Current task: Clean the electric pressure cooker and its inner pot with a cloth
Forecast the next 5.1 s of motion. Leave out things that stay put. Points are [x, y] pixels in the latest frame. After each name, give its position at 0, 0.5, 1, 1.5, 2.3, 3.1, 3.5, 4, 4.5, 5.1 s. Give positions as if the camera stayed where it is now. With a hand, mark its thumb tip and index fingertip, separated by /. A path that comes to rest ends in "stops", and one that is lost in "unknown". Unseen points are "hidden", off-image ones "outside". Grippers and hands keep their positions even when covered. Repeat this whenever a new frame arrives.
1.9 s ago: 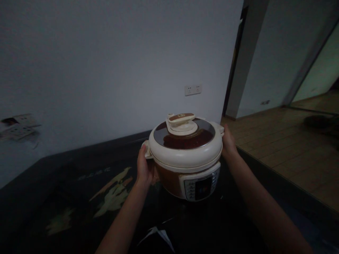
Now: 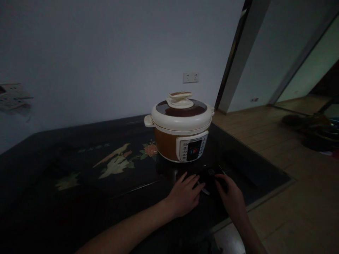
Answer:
left hand: [199, 196]/[205, 184] [197, 197]/[201, 180] [162, 231]/[175, 212] unknown
right hand: [216, 181]/[214, 177] [214, 177]/[213, 171] [148, 229]/[134, 212] [141, 227]/[132, 214] [143, 218]/[135, 210] stops

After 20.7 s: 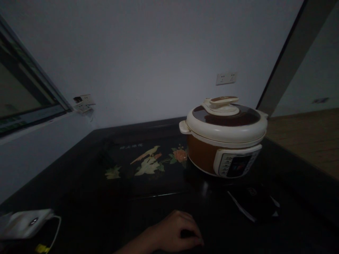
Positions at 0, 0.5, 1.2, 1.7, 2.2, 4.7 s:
left hand: [202, 245]/[204, 249] [201, 245]/[203, 248] [198, 242]/[200, 249] [197, 242]/[201, 248] [197, 240]/[200, 248] [171, 131]/[169, 128]

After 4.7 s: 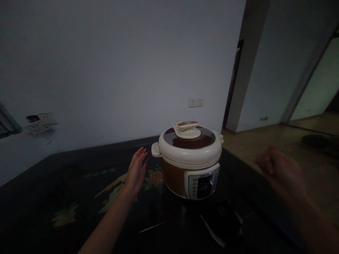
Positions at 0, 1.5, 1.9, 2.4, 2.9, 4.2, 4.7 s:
brown and cream electric pressure cooker: [190, 162] [194, 159] [191, 164] [185, 164] [183, 166] stops
left hand: [145, 153]/[144, 149] [153, 143]/[157, 141] [134, 146]/[140, 145] [122, 152]/[131, 146] [121, 156]/[129, 149] [126, 154]/[131, 148] [128, 152]/[133, 149]
right hand: [260, 147]/[266, 159] [216, 127]/[216, 130] [209, 131]/[203, 131] [208, 131]/[201, 130] [208, 132]/[200, 131] [206, 133]/[200, 131] [206, 134]/[197, 132]

